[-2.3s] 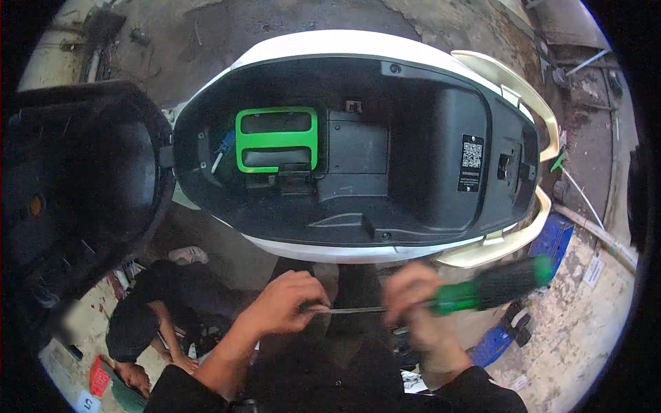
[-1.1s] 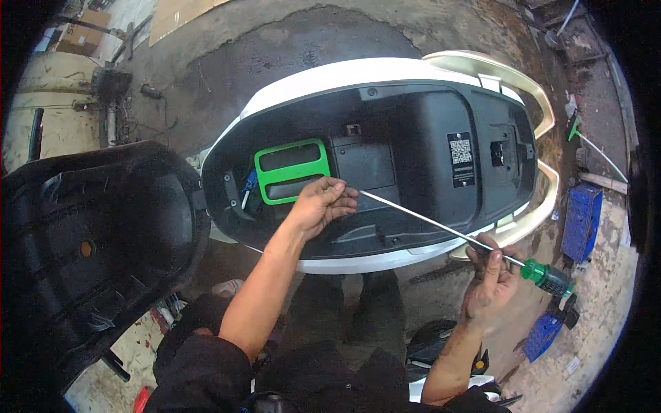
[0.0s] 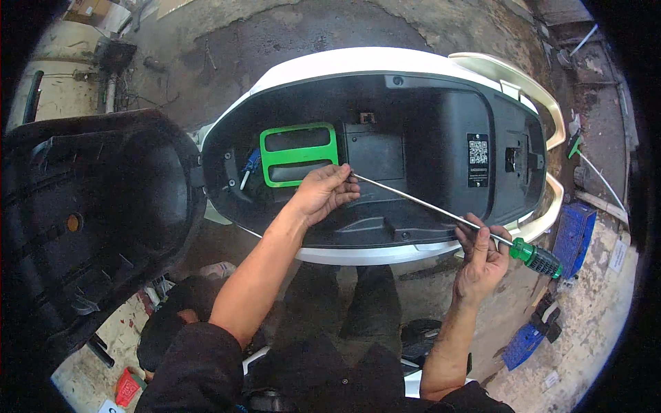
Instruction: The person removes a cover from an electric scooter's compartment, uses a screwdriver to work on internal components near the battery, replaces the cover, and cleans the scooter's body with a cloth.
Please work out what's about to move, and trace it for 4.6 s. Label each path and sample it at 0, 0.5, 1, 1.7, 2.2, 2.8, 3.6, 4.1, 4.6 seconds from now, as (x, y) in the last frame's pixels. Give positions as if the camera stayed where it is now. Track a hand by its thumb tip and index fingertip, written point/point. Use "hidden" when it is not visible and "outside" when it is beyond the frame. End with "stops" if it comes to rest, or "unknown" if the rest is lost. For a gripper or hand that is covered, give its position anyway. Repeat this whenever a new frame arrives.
long screwdriver with green and black handle: (467, 223) (474, 230) (475, 232) (459, 239) (460, 230) (393, 209) (403, 195) (391, 207) (378, 211)
left hand: (345, 165)/(352, 174) (359, 186)/(360, 179) (357, 198)/(357, 172) (359, 199)/(356, 174) (398, 274)/(415, 196) (517, 256)/(520, 220) (503, 204)/(476, 142) (492, 207)/(478, 168) (478, 226)/(472, 186)
right hand: (488, 229)/(491, 223) (476, 226)/(483, 225) (442, 218)/(455, 214) (420, 221)/(427, 219) (385, 215)/(406, 202) (505, 308)/(526, 282) (520, 204)/(533, 185) (487, 242)/(500, 189) (454, 280)/(480, 218)

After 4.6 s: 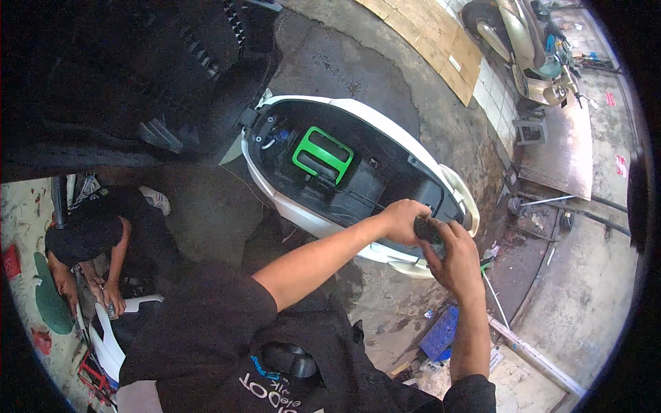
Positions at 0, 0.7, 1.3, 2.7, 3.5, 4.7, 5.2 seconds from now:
long screwdriver with green and black handle: (390, 209) (395, 212) (387, 208) (389, 207) (442, 241) (228, 265) (203, 235)
pale green cloth: (232, 153) (232, 153) (232, 153) (232, 153) (232, 153) (217, 130) (232, 126)
left hand: (421, 241)/(427, 222) (425, 233)/(432, 211) (427, 232)/(429, 213) (429, 226)/(432, 202) (399, 228)/(389, 223) (232, 269)/(237, 271) (212, 235)/(216, 236)
right hand: (430, 234)/(439, 221) (436, 224)/(446, 225) (430, 220)/(441, 223) (428, 224)/(443, 218) (481, 250)/(476, 249) (218, 145)/(212, 111) (241, 145)/(244, 126)

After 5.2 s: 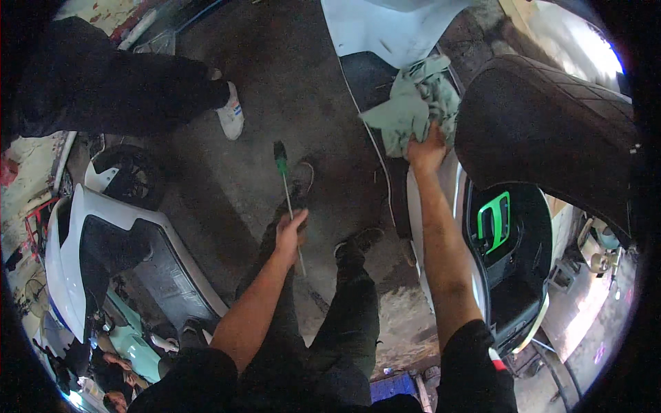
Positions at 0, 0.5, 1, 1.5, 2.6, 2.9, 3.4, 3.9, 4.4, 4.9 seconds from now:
long screwdriver with green and black handle: (288, 201) (351, 120) (349, 107) (345, 116) (357, 168) (321, 193) (318, 215) (330, 225) (320, 231) (319, 229)
pale green cloth: (415, 106) (393, 134) (386, 121) (402, 116) (554, 269) (517, 234) (530, 230) (508, 226) stops
left hand: (304, 212)/(303, 212) (364, 122)/(366, 126) (369, 110)/(392, 110) (359, 107)/(365, 116) (376, 166)/(376, 175) (338, 197)/(335, 203) (334, 224)/(328, 225) (345, 236)/(336, 237) (335, 239)/(327, 241) (333, 240)/(327, 241)
right hand: (413, 134)/(433, 120) (400, 175)/(411, 164) (378, 157)/(407, 96) (398, 138)/(428, 113) (537, 336)/(555, 321) (525, 270)/(539, 255) (544, 261)/(557, 245) (495, 241)/(512, 217) (491, 240)/(508, 215) (495, 251)/(511, 228)

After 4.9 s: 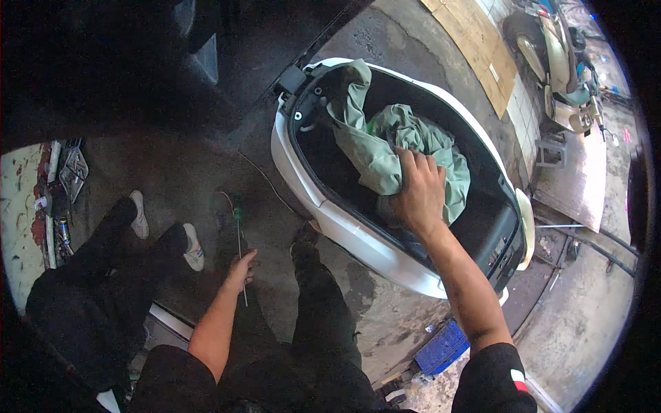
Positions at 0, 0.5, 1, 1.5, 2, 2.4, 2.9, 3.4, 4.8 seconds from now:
long screwdriver with green and black handle: (240, 248) (237, 250) (235, 251) (236, 252) (236, 253) (233, 256) (233, 257) (226, 253) (234, 252)
pale green cloth: (398, 150) (401, 153) (389, 165) (400, 154) (401, 154) (395, 169) (404, 165) (406, 162) (379, 177)
left hand: (255, 252)/(254, 255) (252, 255)/(249, 258) (249, 257)/(249, 259) (251, 259)/(248, 261) (250, 261)/(248, 263) (248, 262)/(245, 266) (248, 263)/(247, 264) (243, 260)/(242, 263) (251, 252)/(255, 252)
right hand: (401, 186)/(402, 151) (381, 171)/(390, 126) (378, 95)/(370, 91) (385, 187)/(396, 161) (392, 176)/(406, 174) (372, 123)/(366, 94) (383, 116)/(392, 102) (371, 166)/(386, 133) (346, 96)/(351, 90)

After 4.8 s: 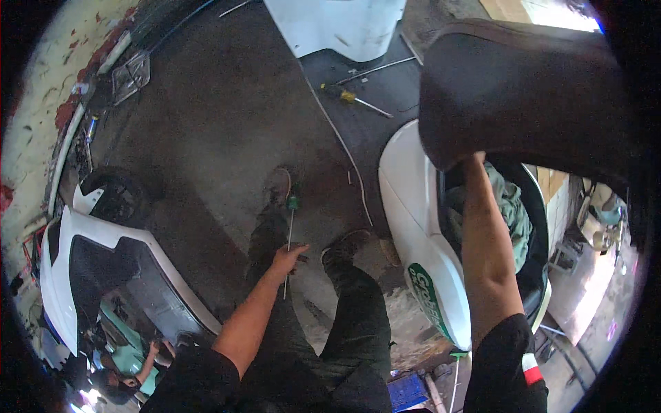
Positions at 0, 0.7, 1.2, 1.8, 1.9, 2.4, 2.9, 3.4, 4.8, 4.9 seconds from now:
long screwdriver with green and black handle: (289, 237) (284, 240) (330, 189) (388, 110) (385, 108) stops
small metal clip: (365, 81) (365, 81) (365, 81) (365, 81) (365, 81) (365, 81) hidden hidden (196, 188) (188, 179)
thin metal hex key: hidden hidden hidden hidden (317, 233) (335, 213) (337, 212) hidden (179, 195) hidden
left hand: (303, 244)/(302, 245) (300, 251)/(300, 254) (336, 237)/(330, 237) (301, 216)/(302, 219) (307, 228)/(305, 230) (334, 214)/(327, 212) (337, 212)/(330, 210) (329, 204)/(324, 202) (185, 193)/(189, 188) (175, 184)/(181, 179)
right hand: (452, 142)/(457, 138) (461, 159)/(467, 160) (328, 211)/(332, 205) (388, 109)/(404, 101) (388, 109)/(402, 99) (363, 86)/(377, 84) (366, 81)/(376, 81) (353, 125)/(354, 125) (191, 186)/(196, 184) (182, 178)/(188, 176)

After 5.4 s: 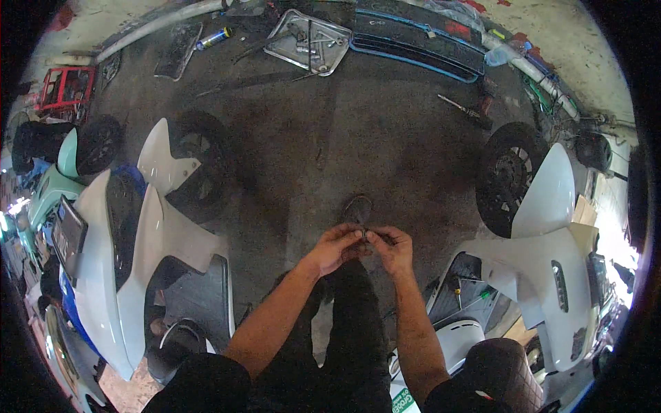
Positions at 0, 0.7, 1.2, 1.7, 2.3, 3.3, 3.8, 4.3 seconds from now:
left hand: (359, 234)/(364, 231) (341, 93)/(340, 94) (302, 65)/(288, 59) (338, 140)/(332, 128) (375, 334)/(379, 322) (369, 308)/(369, 298) (369, 306)/(368, 294) (378, 279)/(369, 290)
right hand: (368, 236)/(370, 232) (358, 95)/(358, 99) (360, 140)/(360, 147) (362, 273)/(365, 269) (387, 324)/(386, 323) (474, 284)/(471, 290) (471, 271)/(470, 275) (439, 290)/(439, 289)

